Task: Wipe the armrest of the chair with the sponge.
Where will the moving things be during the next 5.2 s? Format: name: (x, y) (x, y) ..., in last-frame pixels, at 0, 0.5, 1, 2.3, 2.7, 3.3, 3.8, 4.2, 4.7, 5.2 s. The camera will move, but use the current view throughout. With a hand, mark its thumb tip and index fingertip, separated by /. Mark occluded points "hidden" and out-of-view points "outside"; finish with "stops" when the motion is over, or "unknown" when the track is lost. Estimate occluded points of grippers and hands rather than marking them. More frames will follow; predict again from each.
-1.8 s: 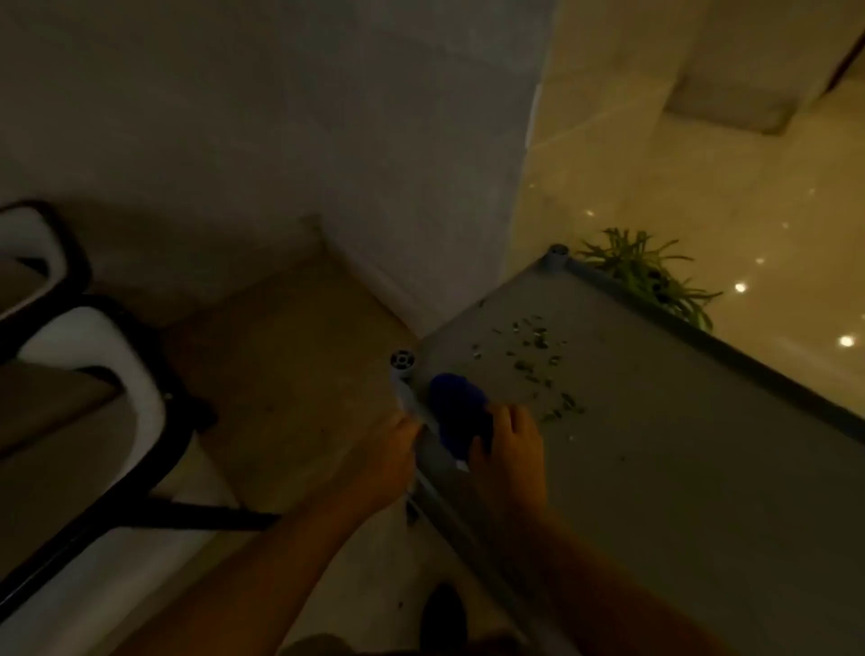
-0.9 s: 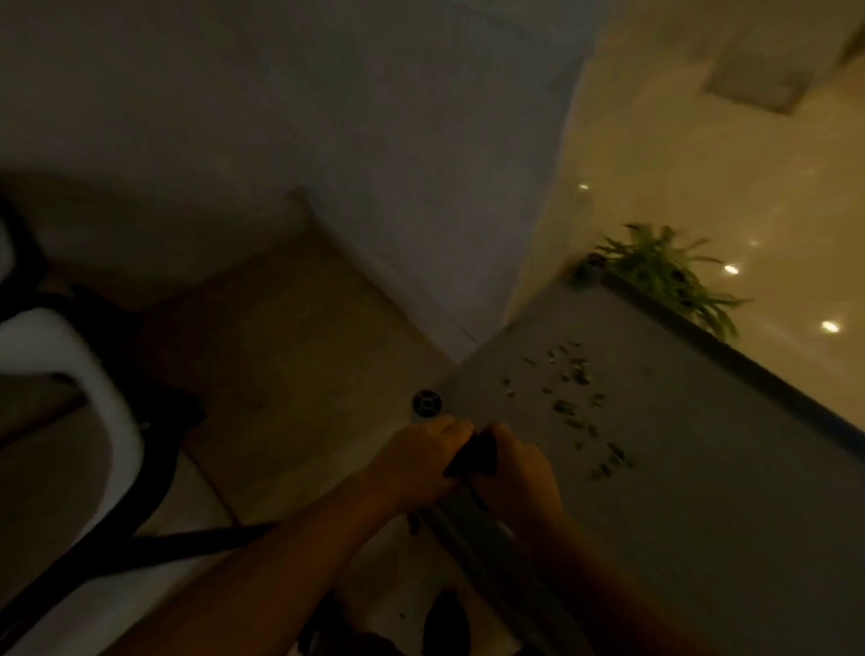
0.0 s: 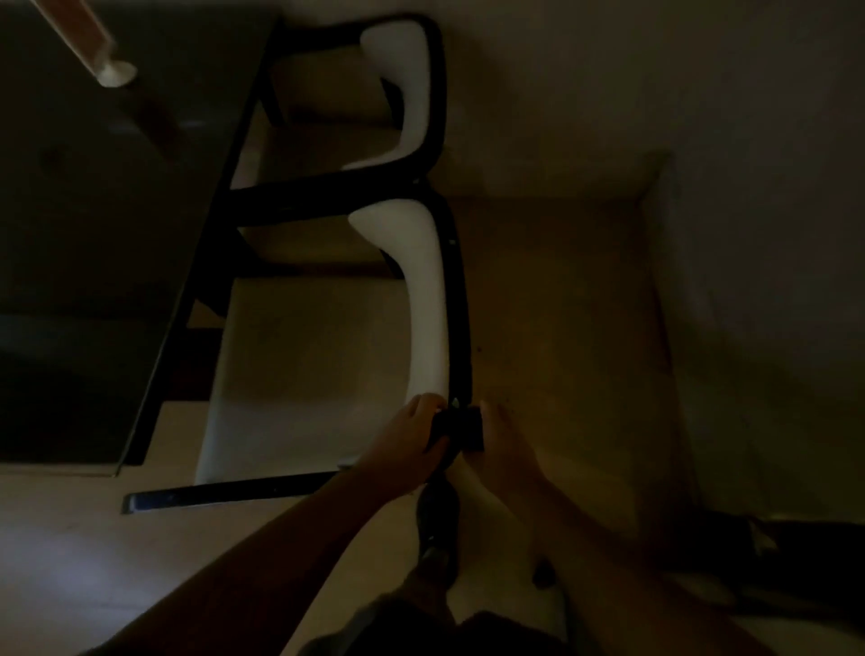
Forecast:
dark blue sponge cloth: (459, 429) (450, 440) (466, 360) (449, 207) (471, 335) (466, 396) (463, 297) (432, 183) (452, 199) (496, 233)
left hand: (448, 432)/(445, 409) (430, 448)/(430, 430) (458, 375)/(451, 373) (437, 212)/(439, 205) (448, 352)/(450, 342) (456, 425)/(447, 412) (437, 315)/(438, 292) (418, 184)/(422, 180) (434, 205)/(436, 194) (479, 240)/(479, 230)
right hand: (459, 435)/(467, 414) (455, 441)/(461, 424) (461, 361)/(468, 358) (446, 219)/(452, 209) (456, 359)/(469, 350) (447, 415)/(458, 403) (449, 297)/(455, 293) (427, 187)/(436, 180) (445, 200)/(449, 195) (487, 239)/(489, 223)

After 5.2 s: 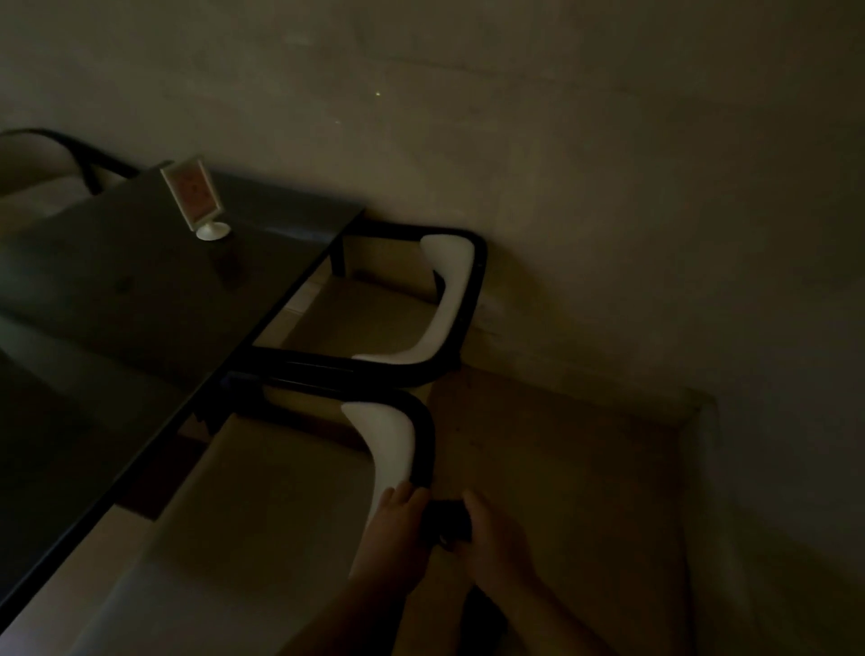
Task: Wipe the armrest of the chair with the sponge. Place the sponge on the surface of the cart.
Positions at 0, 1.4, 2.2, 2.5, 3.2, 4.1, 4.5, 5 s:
dark blue sponge cloth: (447, 522) (460, 339) (483, 268) (492, 237) (479, 286) (563, 326) (748, 423) outside
left hand: (428, 524)/(431, 512) (453, 344)/(451, 332) (475, 268)/(472, 263) (487, 239)/(485, 226) (471, 279)/(472, 276) (549, 325)/(557, 315) (751, 403)/(755, 407) outside
right hand: (435, 529)/(444, 507) (456, 340)/(464, 332) (480, 276)/(487, 267) (495, 237)/(498, 236) (475, 286)/(480, 275) (567, 323)/(580, 321) (760, 446)/(773, 433) outside

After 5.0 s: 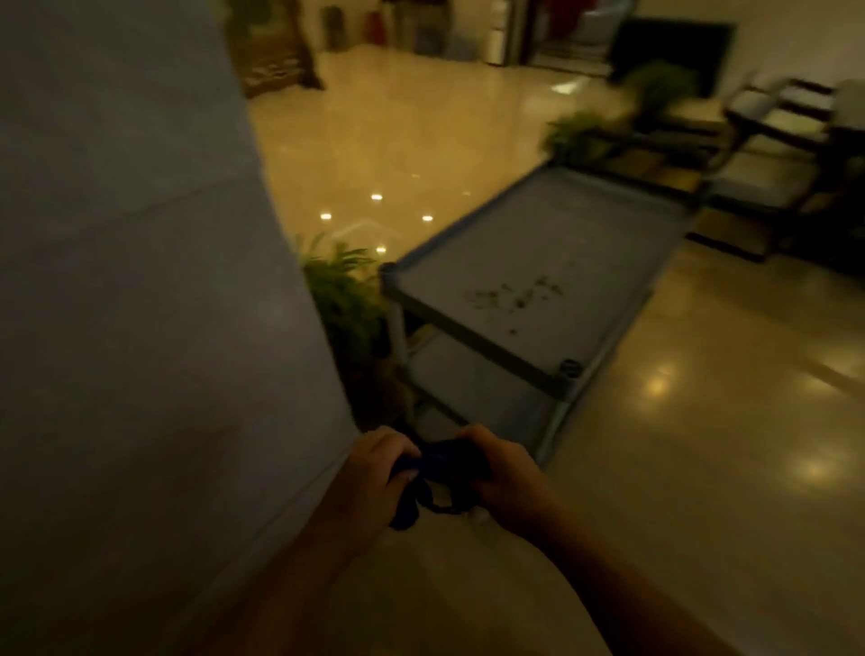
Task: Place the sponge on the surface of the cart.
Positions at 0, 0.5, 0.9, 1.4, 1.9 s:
dark blue sponge cloth: (438, 473) (513, 366) (543, 321) (559, 315) (573, 326)
left hand: (410, 466)/(412, 465) (492, 359)/(493, 353) (529, 311)/(527, 309) (546, 310)/(546, 307) (558, 333)/(557, 328)
right hand: (451, 470)/(450, 456) (527, 371)/(523, 358) (560, 320)/(556, 310) (566, 304)/(554, 301) (576, 318)/(557, 310)

